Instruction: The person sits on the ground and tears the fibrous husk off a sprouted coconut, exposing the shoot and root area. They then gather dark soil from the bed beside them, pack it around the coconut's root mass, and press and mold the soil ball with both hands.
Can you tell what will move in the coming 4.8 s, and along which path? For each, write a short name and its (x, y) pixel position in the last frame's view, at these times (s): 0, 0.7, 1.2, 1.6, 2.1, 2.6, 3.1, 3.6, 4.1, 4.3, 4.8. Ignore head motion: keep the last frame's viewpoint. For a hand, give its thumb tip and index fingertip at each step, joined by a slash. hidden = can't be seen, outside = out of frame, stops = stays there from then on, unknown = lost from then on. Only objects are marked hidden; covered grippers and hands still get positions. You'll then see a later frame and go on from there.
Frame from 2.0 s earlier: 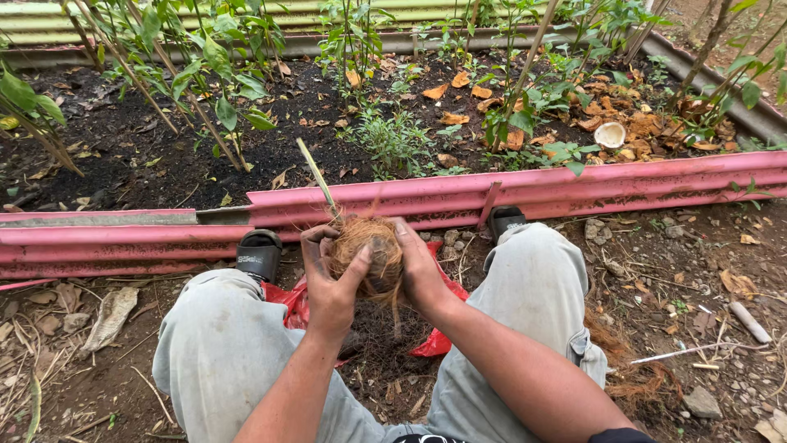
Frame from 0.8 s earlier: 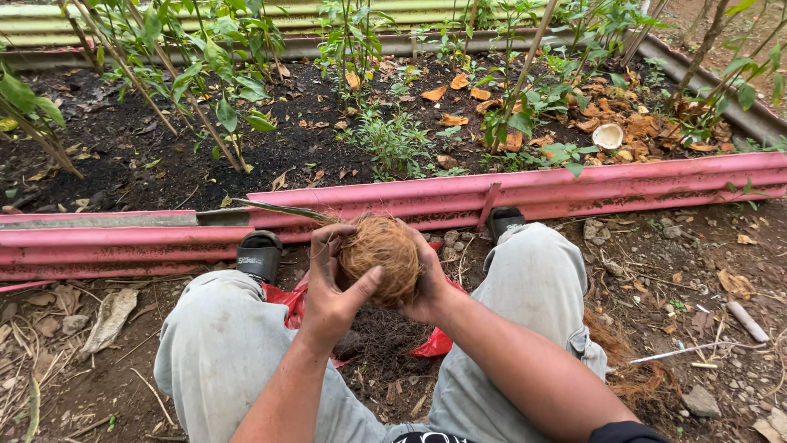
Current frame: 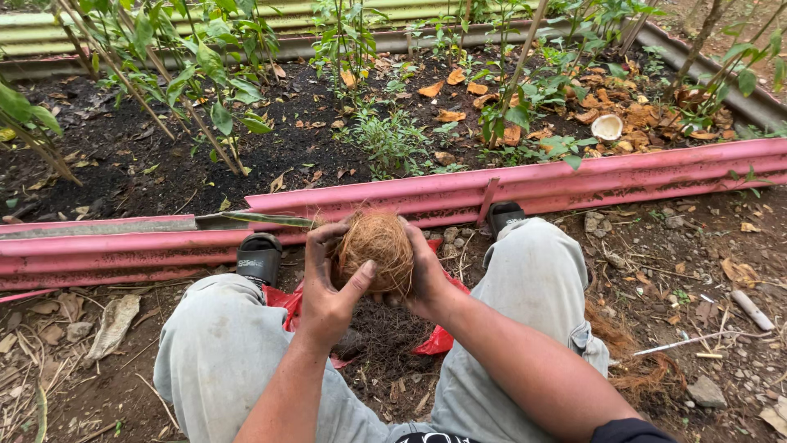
fiber-wrapped ball with green shoot: (375, 252) (361, 248) (384, 245) (362, 237) (361, 253) (356, 260) (351, 257) (328, 259) (328, 254) (326, 255) (334, 255)
coconut fiber clump with dry leaves: hidden hidden hidden hidden hidden hidden hidden hidden hidden (625, 316) (698, 209)
left hand: (371, 267)/(345, 229) (360, 251)/(334, 227) (384, 269)/(363, 235) (374, 257)/(340, 225) (353, 252)/(340, 218) (334, 240)/(326, 225) (323, 235)/(333, 221) (277, 241)/(306, 225) (272, 240)/(300, 224) (271, 242)/(301, 226) (280, 240)/(309, 224)
right hand: (408, 221)/(364, 241) (371, 254)/(380, 215) (409, 211)/(374, 226) (385, 234)/(383, 207) (398, 220)/(368, 213) (382, 232)/(367, 213) (365, 250)/(367, 218) (610, 206)/(627, 192) (536, 324)/(549, 322) (623, 306)/(629, 304) (746, 221)/(753, 203)

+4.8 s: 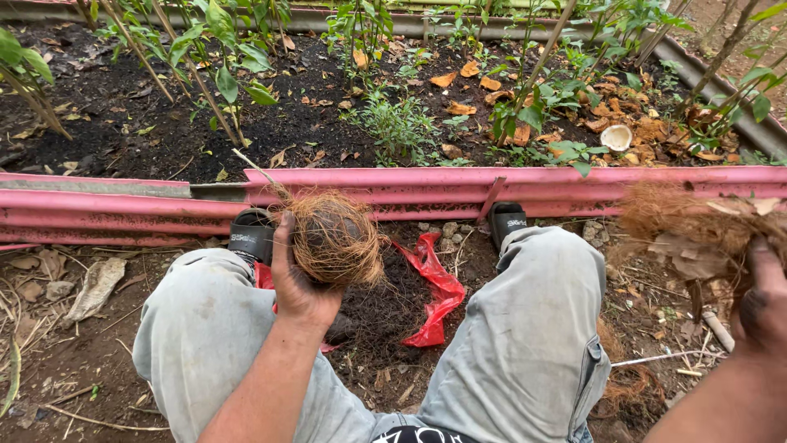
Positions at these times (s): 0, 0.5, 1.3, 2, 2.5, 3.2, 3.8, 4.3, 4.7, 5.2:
fiber-wrapped ball with green shoot: (334, 240) (338, 242) (339, 240) (341, 239) (344, 239) (345, 238) (343, 239) (351, 235) (361, 236) (346, 235)
coconut fiber clump with dry leaves: (701, 230) (709, 194) hidden hidden hidden hidden hidden hidden hidden hidden
loose orange coconut fiber tuft: (609, 338) (609, 338) (609, 338) (625, 303) (725, 275) (644, 259) (752, 325) (716, 296) (540, 182) (373, 256)
left hand: (281, 219)/(312, 206) (287, 219)/(320, 207) (291, 218)/(321, 207) (292, 218)/(318, 208) (295, 217)/(323, 207) (296, 217)/(325, 206) (294, 217)/(323, 208) (305, 214)/(328, 203) (312, 215)/(348, 204) (343, 235)/(329, 204)
right hand: (747, 247)/(757, 230) (737, 184)/(754, 165) (646, 307)/(659, 292) (615, 296)/(636, 284) (745, 257)/(767, 248) (663, 269)/(698, 222) (693, 322)/(718, 300) (713, 308)/(714, 298) (554, 200)/(553, 173) (417, 290)/(397, 219)

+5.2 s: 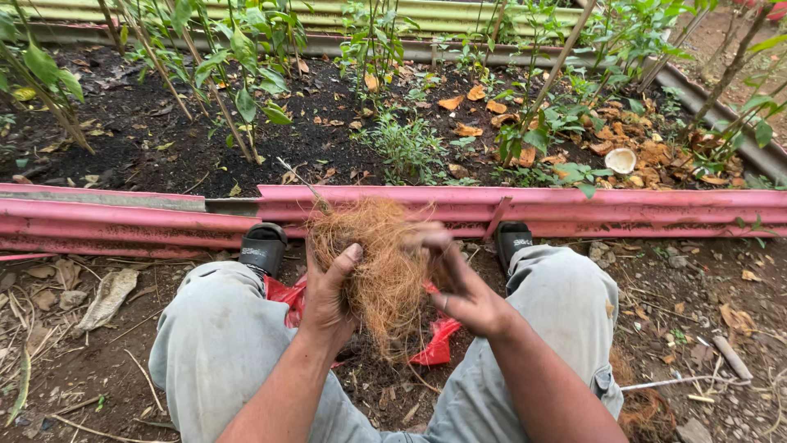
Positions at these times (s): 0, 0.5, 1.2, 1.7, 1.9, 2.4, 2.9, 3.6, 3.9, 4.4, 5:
fiber-wrapped ball with green shoot: (357, 250) (345, 252) (355, 248) (369, 253) (368, 255) (329, 243) (348, 240) (387, 267) (396, 286) (378, 264) (383, 298)
loose orange coconut fiber tuft: (389, 268) (404, 244) (539, 204) (395, 293) (404, 278) (706, 296) (623, 365) stops
left hand: (354, 250)/(341, 219) (327, 249)/(334, 217) (353, 253)/(336, 218) (372, 251)/(352, 217) (364, 250)/(355, 218) (288, 238)/(309, 210) (347, 241)/(313, 211) (405, 301)/(377, 232) (407, 319)/(400, 244) (401, 272)/(386, 240) (384, 300)/(378, 243)
right hand: (426, 306)/(407, 235) (467, 241)/(466, 222) (574, 211)/(592, 185) (416, 281)/(398, 263) (441, 267)/(424, 253) (730, 301)/(751, 305) (628, 277)/(634, 250) (421, 242)/(392, 217) (415, 246)/(383, 243) (413, 249)/(416, 222) (401, 253)/(367, 246)

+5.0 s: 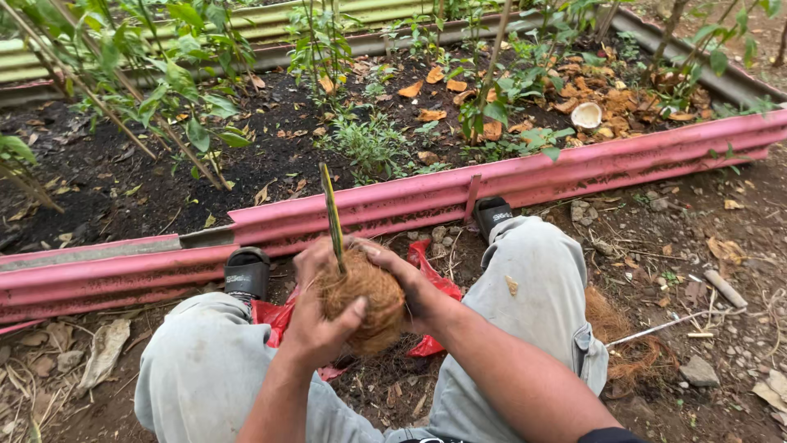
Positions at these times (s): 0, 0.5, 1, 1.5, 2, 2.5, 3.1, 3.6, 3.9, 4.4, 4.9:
fiber-wrapped ball with green shoot: (362, 299) (360, 266) (362, 276) (350, 265) (356, 298) (357, 273) (352, 272) (356, 285) (354, 274) (344, 266) (358, 286)
left hand: (363, 301)/(345, 247) (381, 271)/(357, 245) (354, 272)/(341, 241) (357, 255)/(348, 243) (358, 283)/(355, 275) (357, 256)/(350, 242) (368, 266)/(348, 248) (360, 283)/(349, 250) (360, 263)/(347, 244) (358, 263)/(335, 246) (372, 301)/(340, 247)
right hand: (370, 251)/(339, 250) (382, 248)/(376, 236) (374, 236)/(345, 236) (365, 260)/(363, 243) (369, 245)/(338, 259) (394, 243)/(374, 236) (391, 250)/(370, 236) (383, 239)/(350, 243) (391, 240)/(368, 240) (371, 261)/(365, 230) (382, 240)/(348, 252)

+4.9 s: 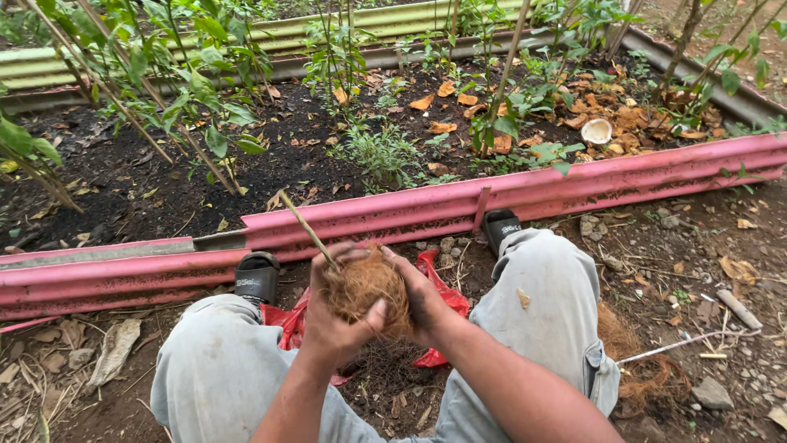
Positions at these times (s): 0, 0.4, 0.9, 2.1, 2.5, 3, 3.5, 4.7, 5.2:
fiber-wrapped ball with green shoot: (368, 293) (376, 269) (338, 281) (364, 275) (383, 290) (385, 303) (379, 278) (366, 291) (394, 232)
left hand: (381, 308)/(351, 254) (370, 283)/(340, 245) (319, 271)/(314, 252) (363, 270)/(339, 247) (409, 304)/(384, 253) (390, 312)/(386, 283) (395, 291)/(370, 252) (384, 297)/(371, 261) (436, 288)/(375, 204)
right hand: (392, 248)/(358, 259) (408, 250)/(404, 227) (370, 296)/(362, 256) (392, 257)/(377, 234) (394, 247)/(382, 241) (388, 258)/(364, 240) (405, 250)/(392, 244) (398, 260)/(375, 232) (434, 208)/(417, 184)

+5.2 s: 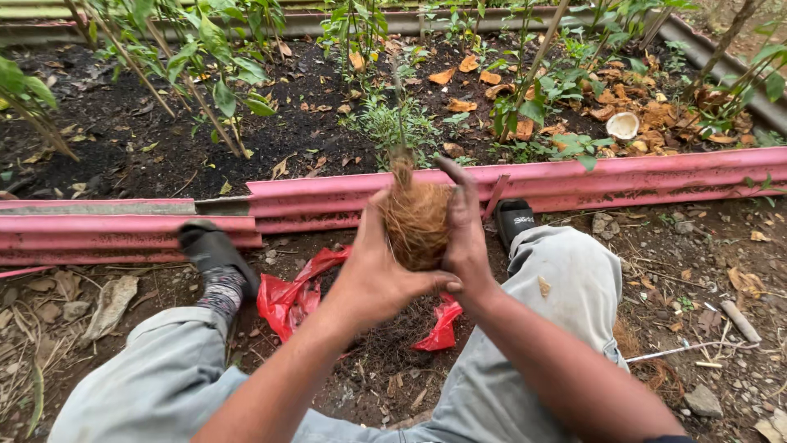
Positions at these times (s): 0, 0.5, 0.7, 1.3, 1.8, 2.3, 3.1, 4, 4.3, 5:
fiber-wrapped ball with green shoot: (417, 221) (323, 220) (304, 235) (293, 236) (293, 236) (293, 236) (293, 236) hidden hidden hidden
long green leaf cutting: hidden hidden hidden hidden (150, 371) (150, 371) (126, 164) (279, 180) (273, 183) (300, 175)
dark soil ball: hidden (343, 322) (343, 322) (343, 322) (343, 322) (343, 322) (343, 322) (351, 288) (371, 252) (418, 203)
left hand: (454, 283)/(397, 189) (340, 234)/(305, 210) (317, 246)/(286, 227) (297, 254)/(283, 237) (164, 339)/(137, 349) (222, 399)/(208, 395) (196, 183)/(191, 178) (303, 192)/(309, 193) (294, 192)/(302, 193) (323, 196)/(329, 199)
right hand: (459, 198)/(441, 170) (441, 213)/(424, 176) (469, 255)/(456, 222) (481, 268)/(464, 234) (452, 270)/(420, 241) (428, 254)/(410, 235) (369, 303)/(373, 266) (346, 310)/(348, 282) (369, 241)/(367, 237) (406, 213)/(401, 202)

